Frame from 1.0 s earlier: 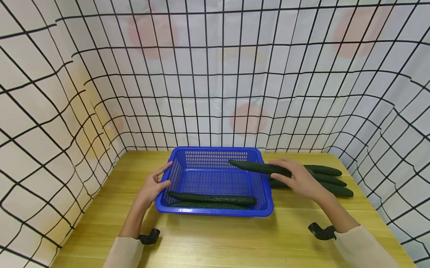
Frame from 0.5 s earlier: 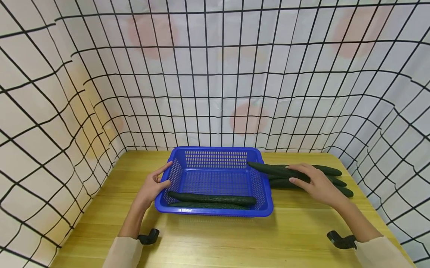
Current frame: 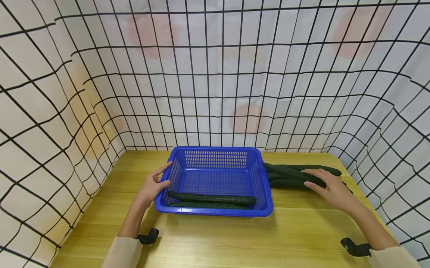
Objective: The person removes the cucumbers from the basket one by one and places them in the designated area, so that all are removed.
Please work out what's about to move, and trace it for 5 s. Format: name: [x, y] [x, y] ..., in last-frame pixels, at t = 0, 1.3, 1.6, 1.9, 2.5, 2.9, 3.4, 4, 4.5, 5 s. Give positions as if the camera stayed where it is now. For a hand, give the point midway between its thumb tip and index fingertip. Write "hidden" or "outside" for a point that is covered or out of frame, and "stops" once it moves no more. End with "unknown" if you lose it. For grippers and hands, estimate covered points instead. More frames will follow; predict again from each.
dark green cucumber: [305, 176] [310, 195] [310, 197] stops
right hand: [306, 177] [306, 195] [306, 195] [306, 195] [300, 185] [290, 178] [276, 174] [260, 174] [241, 179] [223, 184]

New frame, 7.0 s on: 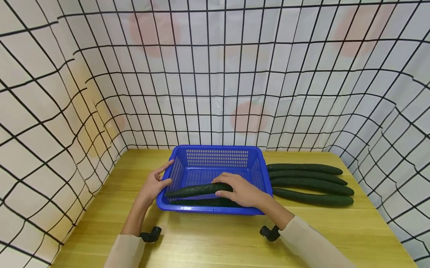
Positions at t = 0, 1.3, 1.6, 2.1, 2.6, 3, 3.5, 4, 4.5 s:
dark green cucumber: [211, 188] [243, 167] [258, 168] [280, 172] [297, 176] [310, 184] [316, 193] [319, 201] [318, 204]
right hand: [217, 188] [250, 167] [262, 168] [283, 171] [302, 176] [312, 185] [317, 192] [316, 201] [312, 203]

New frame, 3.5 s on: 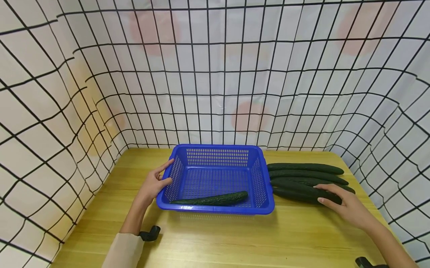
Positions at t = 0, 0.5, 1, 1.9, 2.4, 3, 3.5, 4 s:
dark green cucumber: [317, 193] [320, 201] [319, 204] [319, 208] stops
right hand: [319, 192] [317, 201] [314, 203] [306, 188] [280, 177] [253, 177] [233, 182] [219, 187]

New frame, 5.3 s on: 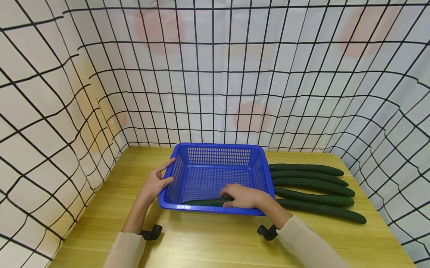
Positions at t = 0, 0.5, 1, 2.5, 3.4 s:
dark green cucumber: [220, 202] [225, 199] [226, 188] [294, 182] [319, 199]
right hand: [224, 203] [222, 199] [224, 188] [294, 182] [322, 200]

